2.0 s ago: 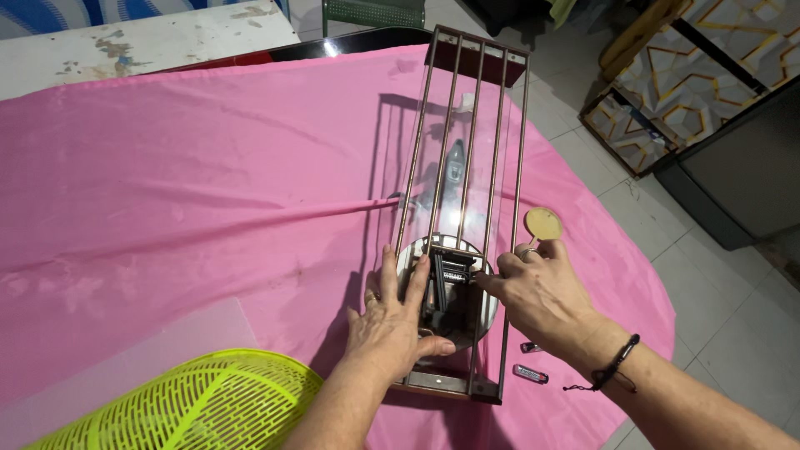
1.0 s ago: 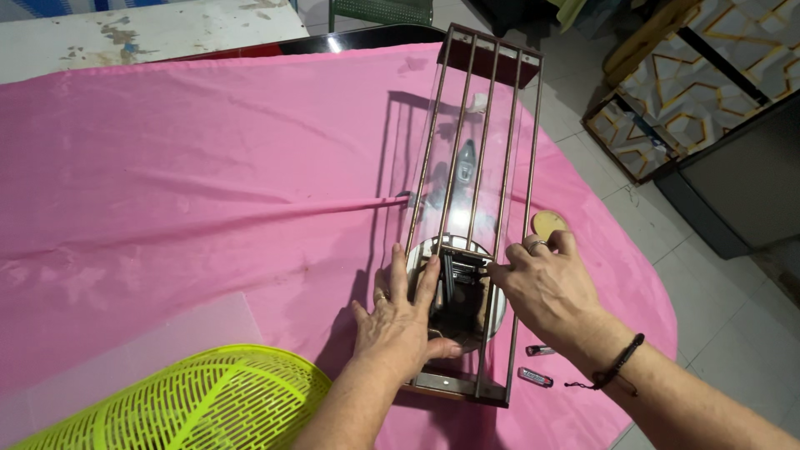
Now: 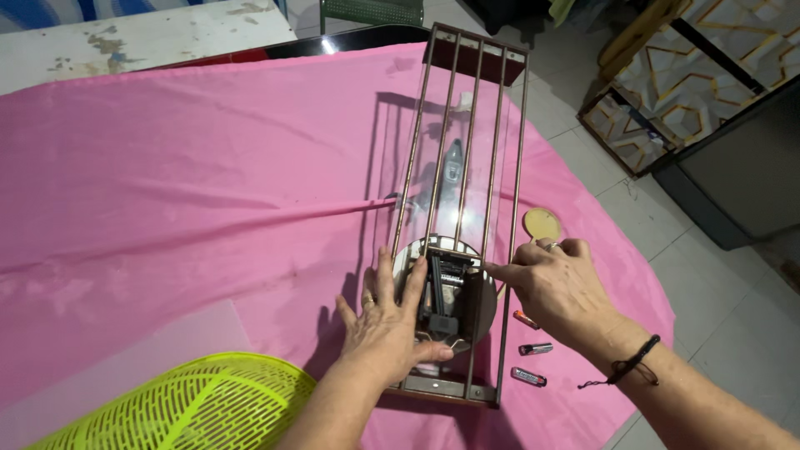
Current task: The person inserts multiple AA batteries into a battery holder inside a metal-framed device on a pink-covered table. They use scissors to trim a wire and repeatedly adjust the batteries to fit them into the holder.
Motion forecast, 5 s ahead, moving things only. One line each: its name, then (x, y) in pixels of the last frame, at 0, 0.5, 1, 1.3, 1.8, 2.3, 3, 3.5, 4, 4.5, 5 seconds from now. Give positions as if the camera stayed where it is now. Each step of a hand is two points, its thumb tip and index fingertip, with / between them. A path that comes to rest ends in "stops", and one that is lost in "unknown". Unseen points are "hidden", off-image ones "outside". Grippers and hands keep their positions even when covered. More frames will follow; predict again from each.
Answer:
green-handled scissors: (481, 267) (486, 267) (493, 268) (526, 254) (576, 287) (585, 305) (576, 308) (596, 321) stops
black AA battery: (455, 264) (468, 265) (462, 263) (461, 264) (464, 262) (460, 270) (458, 276) (494, 346) (538, 341) (557, 331) (585, 288)
left hand: (447, 357)/(418, 261) (454, 278)/(465, 249) (445, 269)/(443, 274) (455, 275)/(452, 266) (461, 276)/(456, 259) (459, 283)/(455, 263) (458, 291)/(452, 271) (499, 361)/(489, 342) (528, 349)/(530, 325) (549, 340)/(549, 318) (435, 275)/(433, 259)
right hand: (521, 287)/(486, 265) (515, 285)/(486, 272) (520, 285)/(488, 271) (542, 284)/(523, 263) (577, 313)/(566, 291) (578, 313)/(573, 294) (565, 316)/(567, 297) (488, 372)/(488, 347) (527, 350)/(539, 326) (548, 342)/(563, 321) (585, 299)/(593, 288)

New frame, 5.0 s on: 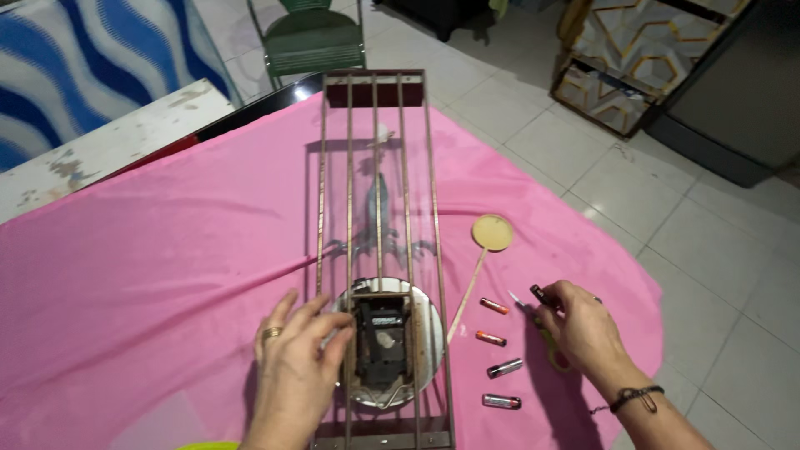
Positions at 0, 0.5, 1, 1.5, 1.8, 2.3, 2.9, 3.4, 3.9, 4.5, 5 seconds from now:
green-handled scissors: (541, 330) (541, 330) (541, 330) (537, 350) (537, 350) (537, 341) (541, 334) (422, 324) (410, 319) (427, 328) (437, 326)
black AA battery: (542, 296) (527, 301) (533, 290) (570, 278) (543, 277) (510, 271) stops
left hand: (348, 333)/(344, 317) (342, 346)/(342, 326) (341, 346)/(342, 326) (336, 350)/(336, 332) (333, 351)/(333, 331) (328, 348)/(328, 327) (348, 354)/(334, 315) (362, 365)/(330, 313) (359, 369)/(334, 316) (349, 368)/(333, 316) (349, 366)/(331, 315)
right hand: (541, 310)/(549, 295) (545, 310)/(550, 293) (533, 360)/(547, 329) (577, 290)/(588, 275) (550, 289)/(551, 278) (534, 338)/(546, 321) (534, 350)/(535, 330) (430, 338)/(410, 322) (422, 329)/(402, 326) (424, 341)/(409, 331) (430, 345)/(416, 326)

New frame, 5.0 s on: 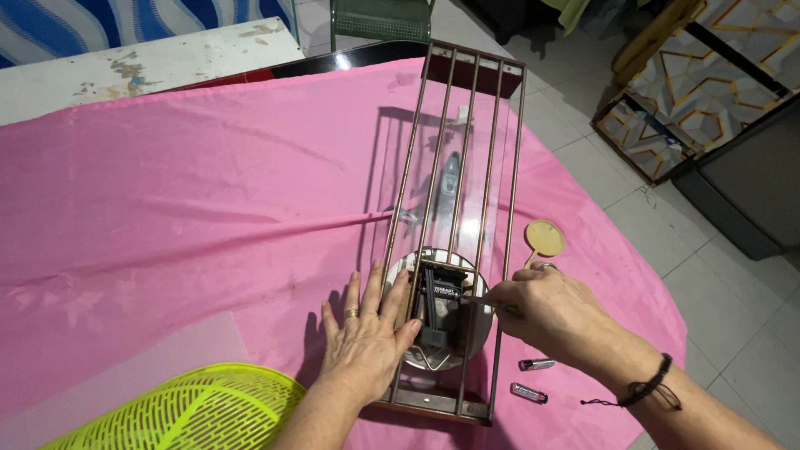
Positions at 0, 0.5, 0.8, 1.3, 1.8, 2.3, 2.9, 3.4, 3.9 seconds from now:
green-handled scissors: (499, 305) (499, 305) (479, 299) (499, 302) (500, 294) (493, 298) (485, 303) (499, 313) (473, 296)
left hand: (415, 323)/(402, 272) (415, 323)/(403, 271) (415, 322)/(404, 271) (415, 323)/(403, 272) (416, 325)/(404, 273) (403, 330)/(419, 300) (443, 300)/(440, 305) (450, 305)/(453, 294) (447, 308)/(452, 291)
right hand: (502, 319)/(487, 300) (502, 318)/(488, 299) (503, 316)/(484, 300) (500, 315)/(491, 297) (494, 309)/(485, 289) (469, 303)/(459, 299) (502, 317)/(487, 302) (501, 328)/(487, 302) (499, 310)/(490, 306)

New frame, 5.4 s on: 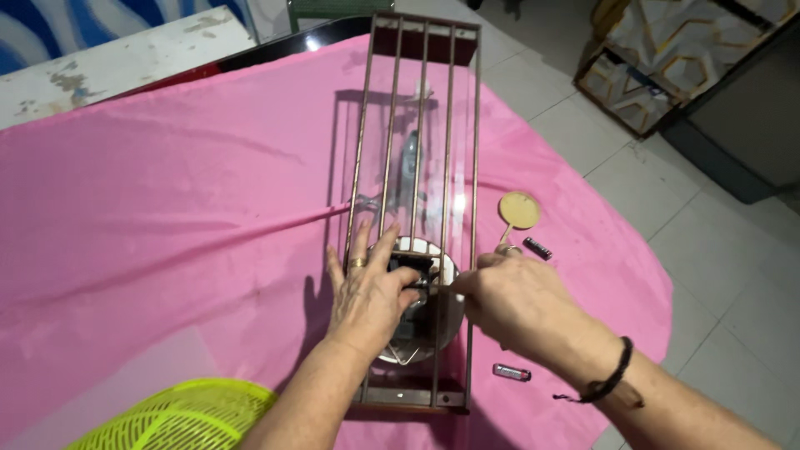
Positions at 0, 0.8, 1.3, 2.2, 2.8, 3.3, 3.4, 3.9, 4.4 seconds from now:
green-handled scissors: (450, 289) (456, 288) (477, 301) (581, 315) stops
black AA battery: (420, 284) (422, 285) (424, 283) (424, 249) (464, 314) (484, 333) (500, 315) (570, 253) (572, 253)
left hand: (419, 299)/(420, 277) (422, 302)/(425, 278) (425, 300)/(428, 274) (418, 256)/(418, 245) (452, 325)/(459, 298) (480, 345)/(476, 323) (487, 340)/(479, 309) (448, 316)/(444, 289) (427, 309)/(422, 287)
right hand: (476, 304)/(458, 295) (478, 303)/(458, 288) (479, 320)/(465, 293) (574, 321)/(578, 306) (542, 321)/(550, 294) (478, 362)/(476, 333) (502, 345)/(501, 325) (572, 265)/(580, 263) (546, 252)/(547, 243)

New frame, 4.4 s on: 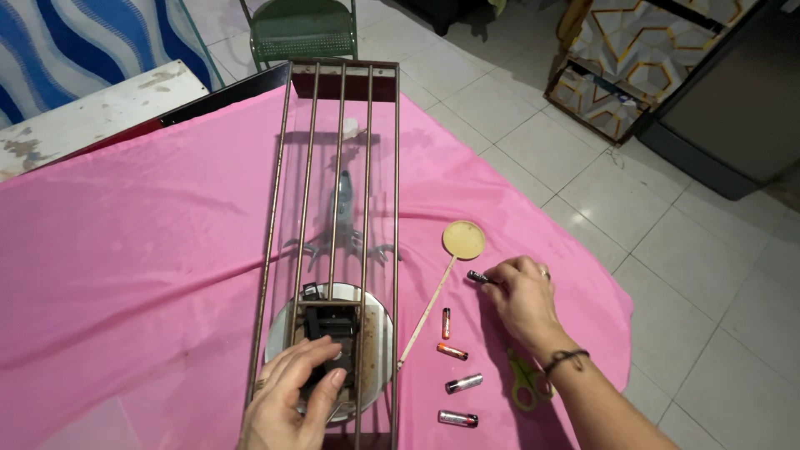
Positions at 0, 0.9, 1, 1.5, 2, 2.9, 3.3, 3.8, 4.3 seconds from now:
black AA battery: (479, 278) (495, 376) (493, 375) (506, 325) (526, 282) (517, 297) stops
silver AA battery: (460, 383) (460, 383) (460, 383) (460, 383) (460, 383) (466, 361) (476, 339) (489, 300) (497, 298)
left hand: (337, 375)/(333, 349) (341, 396)/(341, 365) (348, 392)/(345, 363) (388, 346)/(385, 321) (445, 367)/(452, 346) (470, 352)/(463, 348) (477, 338)/(470, 319) (491, 299)/(482, 285) (500, 307)/(490, 288)
right hand: (485, 289)/(487, 278) (493, 379)/(490, 357) (494, 381)/(491, 360) (505, 329)/(502, 315) (529, 294)/(531, 288) (537, 305)/(534, 293) (522, 309)/(521, 298) (514, 312)/(519, 307) (515, 311)/(515, 294)

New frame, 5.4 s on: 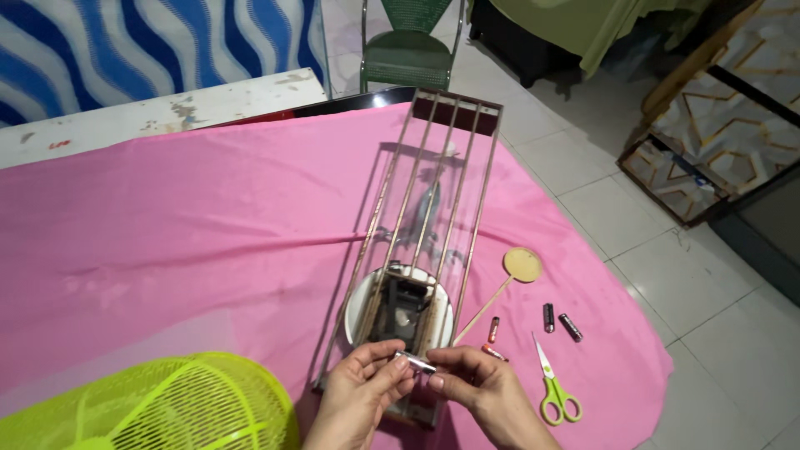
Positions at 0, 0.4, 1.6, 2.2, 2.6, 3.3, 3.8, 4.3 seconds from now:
silver AA battery: (415, 363) (393, 359) (417, 330) (425, 312) (433, 315) (407, 324) (403, 317) (415, 316)
left hand: (399, 360)/(399, 345) (378, 358)/(378, 342) (355, 322)/(350, 305) (359, 340)/(364, 326) (362, 341)/(365, 328) (359, 341)/(359, 319) (375, 341)/(370, 330) (391, 335)/(376, 323)
right hand: (438, 377)/(431, 358) (412, 375)/(410, 357) (427, 344)/(433, 330) (439, 323)/(441, 310) (447, 329)/(451, 316) (422, 335)/(425, 320) (421, 327)/(423, 311) (426, 328)/(436, 315)

